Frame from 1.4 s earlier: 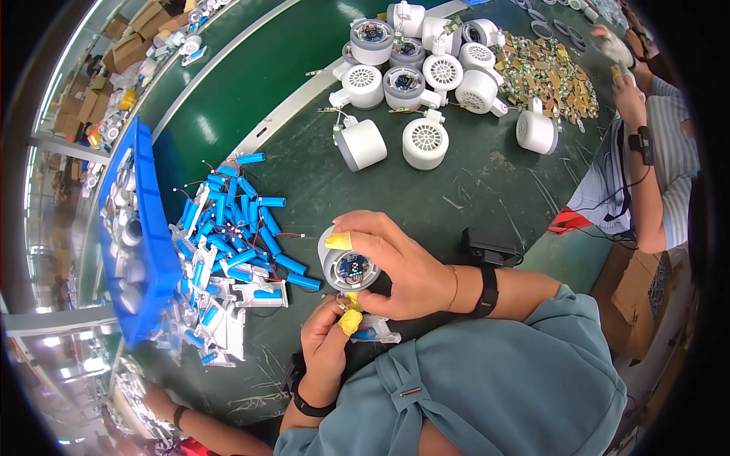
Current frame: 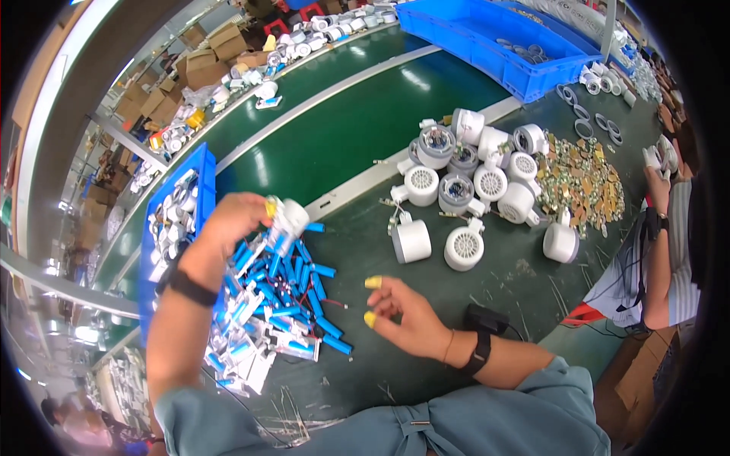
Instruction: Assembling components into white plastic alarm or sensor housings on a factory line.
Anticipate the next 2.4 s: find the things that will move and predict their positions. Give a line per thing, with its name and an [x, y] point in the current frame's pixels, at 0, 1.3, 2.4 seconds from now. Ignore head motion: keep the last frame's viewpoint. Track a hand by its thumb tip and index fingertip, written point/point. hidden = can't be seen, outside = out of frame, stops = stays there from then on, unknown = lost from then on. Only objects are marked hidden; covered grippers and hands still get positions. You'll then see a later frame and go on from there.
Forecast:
white housing with circuit board and wired battery holder: [290, 218] [243, 116] [243, 116]
white round housing with grille: [463, 247] hidden [396, 296]
left hand: [271, 215]/[273, 214] [303, 383]/[306, 374] [321, 355]/[323, 338]
right hand: [373, 319]/[373, 282] [447, 270]/[435, 242] [437, 302]/[419, 275]

